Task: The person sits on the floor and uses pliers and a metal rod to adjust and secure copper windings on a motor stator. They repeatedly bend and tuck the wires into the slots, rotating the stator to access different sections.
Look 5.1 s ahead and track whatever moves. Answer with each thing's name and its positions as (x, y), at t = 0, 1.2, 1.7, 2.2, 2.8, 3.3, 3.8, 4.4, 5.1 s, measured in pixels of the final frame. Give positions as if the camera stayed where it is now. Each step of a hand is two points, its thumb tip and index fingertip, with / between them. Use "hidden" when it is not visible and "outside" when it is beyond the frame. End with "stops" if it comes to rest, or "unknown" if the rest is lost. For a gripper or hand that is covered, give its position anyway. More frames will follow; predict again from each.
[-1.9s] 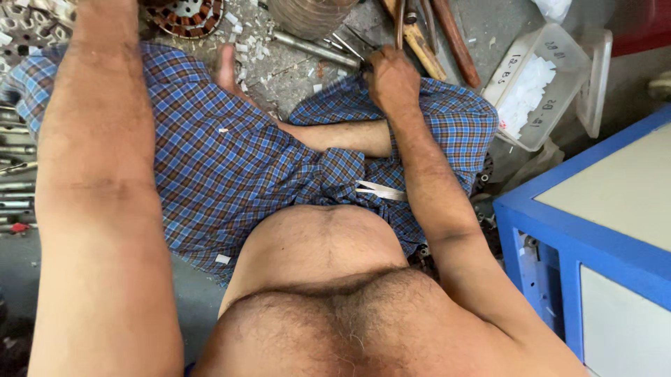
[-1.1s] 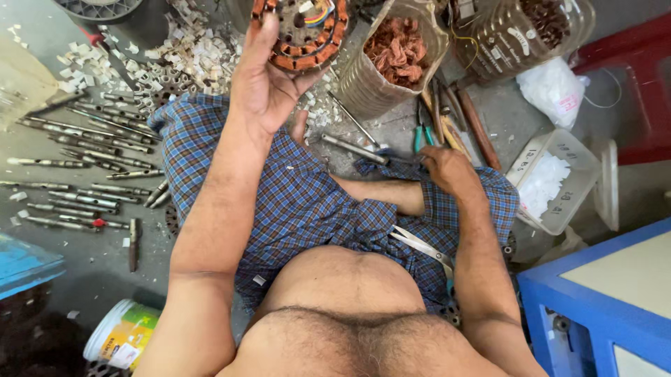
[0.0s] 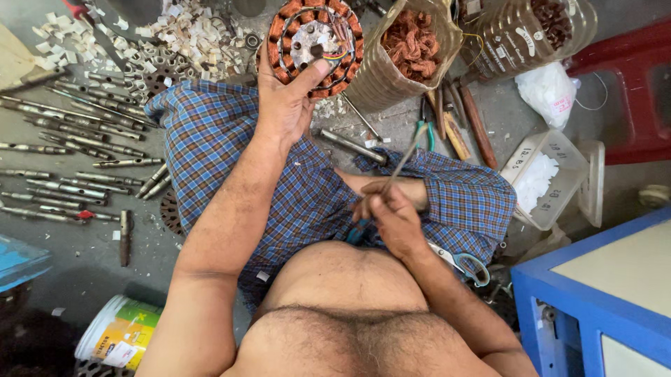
large copper-wound motor stator: (316, 47) (346, 77) (351, 97) (339, 62) (328, 66) (330, 68) (331, 69) (341, 74) (337, 66)
blue-handled flat screwdriver: (388, 186) (396, 119) (427, 107) (493, 121) (412, 152) (404, 147) (399, 149) (391, 161) (382, 156)
left hand: (322, 69)/(290, 25) (350, 85)/(331, 49) (359, 94)/(343, 63) (338, 57)/(313, 22) (326, 77)/(304, 46) (327, 82)/(295, 47) (331, 83)/(305, 45) (336, 77)/(341, 57) (326, 67)/(338, 59)
right hand: (383, 187)/(367, 186) (375, 103)/(386, 93) (403, 98)/(391, 106) (484, 111)/(478, 106) (415, 162)/(412, 136) (409, 157)/(402, 134) (407, 164)/(398, 137) (387, 163)/(387, 145) (377, 159)/(377, 141)

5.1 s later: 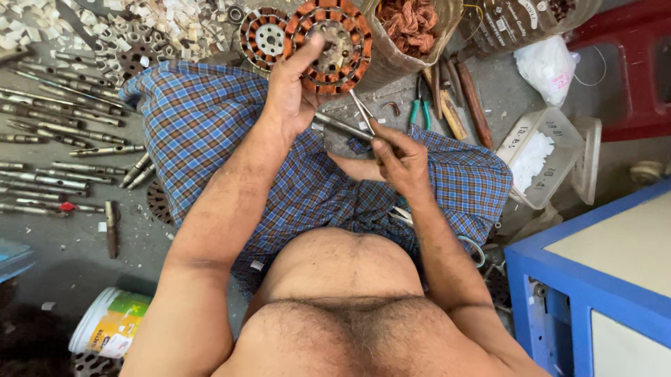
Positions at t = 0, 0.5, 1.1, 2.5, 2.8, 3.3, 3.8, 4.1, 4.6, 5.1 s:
large copper-wound motor stator: (328, 45) (326, 47) (334, 56) (334, 49) (337, 47) (325, 40) (353, 66) (366, 53) (331, 50) (342, 60)
blue-handled flat screwdriver: (377, 141) (411, 138) (407, 140) (407, 136) (375, 146) (414, 133) (423, 145) (388, 156) (409, 139) (414, 145)
left hand: (316, 47)/(329, 36) (316, 52)/(329, 38) (327, 62)/(339, 49) (328, 56)/(321, 38) (322, 48)/(348, 42) (328, 59)/(328, 44) (344, 81)/(345, 71) (333, 51)/(364, 53) (320, 52)/(319, 36) (334, 63)/(327, 47)
right hand: (372, 145)/(372, 126) (410, 145)/(409, 123) (409, 148)/(404, 129) (406, 143)/(404, 123) (374, 148)/(372, 131) (412, 142)/(412, 122) (419, 150)/(419, 132) (390, 158)/(386, 142) (408, 147)/(408, 129) (411, 150)/(410, 130)

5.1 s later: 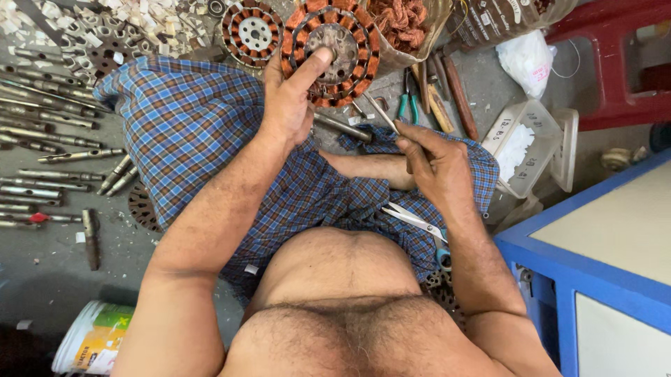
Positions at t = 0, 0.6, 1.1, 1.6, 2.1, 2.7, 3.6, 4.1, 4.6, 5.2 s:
large copper-wound motor stator: (330, 52) (327, 37) (319, 44) (319, 46) (328, 51) (320, 43) (317, 46) (331, 45) (306, 32) (330, 51)
blue-handled flat screwdriver: (405, 140) (365, 141) (396, 137) (397, 141) (402, 141) (362, 144) (392, 140) (361, 147) (397, 126) (404, 138)
left hand: (322, 56)/(314, 39) (300, 43)/(325, 34) (309, 47)/(299, 32) (309, 47)/(299, 32) (323, 58)/(308, 43) (285, 46)/(319, 28) (318, 58)/(303, 39) (330, 49)/(338, 46) (307, 44)/(310, 30) (326, 65)/(313, 45)
right hand: (402, 145)/(400, 125) (365, 150)/(365, 133) (395, 144)/(395, 126) (394, 147)/(396, 130) (396, 146)/(397, 127) (361, 147)/(359, 133) (389, 145)/(388, 130) (358, 143)/(356, 130) (394, 132)/(395, 118) (396, 137)/(396, 121)

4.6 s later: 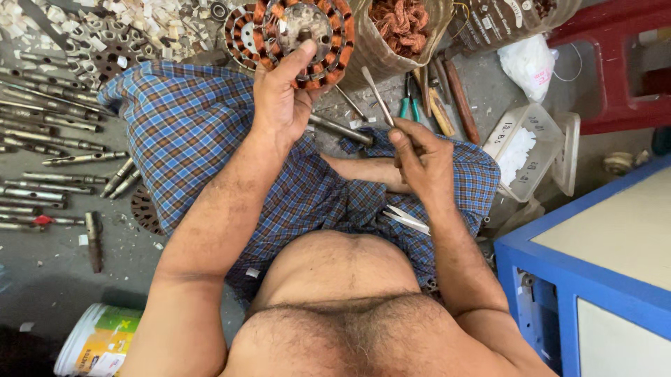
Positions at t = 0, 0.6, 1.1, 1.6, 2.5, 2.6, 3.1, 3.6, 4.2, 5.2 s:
large copper-wound motor stator: (304, 38) (328, 55) (310, 40) (307, 45) (332, 45) (327, 31) (309, 42) (312, 45) (328, 34) (317, 46)
blue-handled flat screwdriver: (395, 129) (403, 140) (355, 139) (388, 133) (363, 146) (357, 134) (385, 134) (386, 138) (358, 138) (381, 139)
left hand: (305, 49)/(307, 36) (324, 69)/(311, 50) (294, 47)/(318, 35) (310, 58)/(296, 33) (316, 47)/(330, 45) (306, 47)/(319, 36) (312, 57)/(290, 31) (315, 60)/(289, 33) (319, 51)/(328, 37) (319, 65)/(314, 47)
right hand: (392, 134)/(393, 121) (394, 140)/(394, 123) (353, 142)/(353, 128) (386, 138)/(387, 124) (361, 144)/(355, 131) (356, 140)/(351, 126) (383, 141)/(384, 128) (383, 143)/(384, 128) (356, 141)/(347, 130) (372, 136)/(372, 118)

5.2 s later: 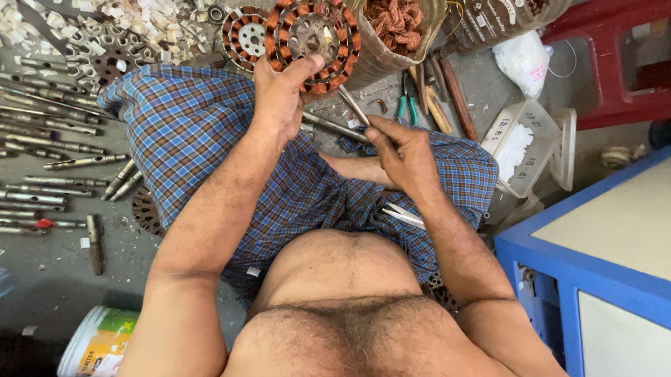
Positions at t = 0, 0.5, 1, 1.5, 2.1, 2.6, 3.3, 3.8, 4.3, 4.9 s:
large copper-wound motor stator: (312, 43) (307, 38) (306, 39) (322, 47) (306, 42) (287, 43) (307, 61) (323, 67) (329, 76) (333, 85)
blue-handled flat screwdriver: (379, 135) (347, 138) (378, 127) (365, 143) (383, 131) (379, 120) stops
dark steel pincer pliers: (429, 78) (429, 78) (429, 78) (429, 78) (429, 78) (429, 78) (431, 64) (530, 83) (375, 160) (376, 138)
left hand: (315, 62)/(310, 45) (309, 50)/(309, 40) (310, 58)/(295, 39) (320, 59)/(326, 56) (310, 56)/(301, 42) (291, 54)/(263, 20) (316, 67)/(299, 31) (335, 79)/(328, 40) (338, 88)/(338, 54) (340, 92)/(348, 63)
right hand: (370, 132)/(369, 115) (344, 140)/(339, 128) (371, 131)/(373, 108) (356, 135)/(356, 119) (377, 137)/(379, 122) (378, 138)/(388, 137) (438, 74)/(451, 61) (490, 110)/(502, 91) (348, 181)/(344, 184) (370, 178)/(357, 148)

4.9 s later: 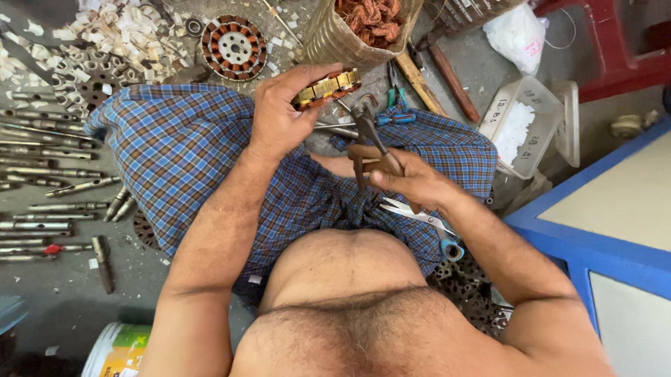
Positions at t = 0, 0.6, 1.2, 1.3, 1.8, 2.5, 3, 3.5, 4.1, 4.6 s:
large copper-wound motor stator: (326, 90) (340, 104) (338, 102) (341, 101) (335, 90) (333, 103) (325, 90) (315, 80) (332, 94) (336, 104)
dark steel pincer pliers: (372, 145) (378, 143) (375, 133) (376, 134) (370, 133) (370, 140) (369, 126) (341, 174) (370, 140) (379, 139)
left hand: (334, 96)/(338, 67) (337, 110)/(354, 84) (340, 112)/(348, 84) (341, 111)/(347, 82) (339, 97)/(326, 76) (324, 102)/(333, 89) (321, 85)/(324, 57) (326, 83)/(313, 52) (340, 98)/(340, 74) (336, 110)/(345, 88)
right hand: (372, 180)/(357, 149) (384, 174)/(372, 164) (371, 168)/(379, 153) (367, 165)/(379, 163) (372, 157)/(365, 156) (382, 169)/(373, 159) (375, 158)/(379, 142) (353, 207)/(366, 199) (387, 168)/(371, 148) (386, 168)/(382, 152)

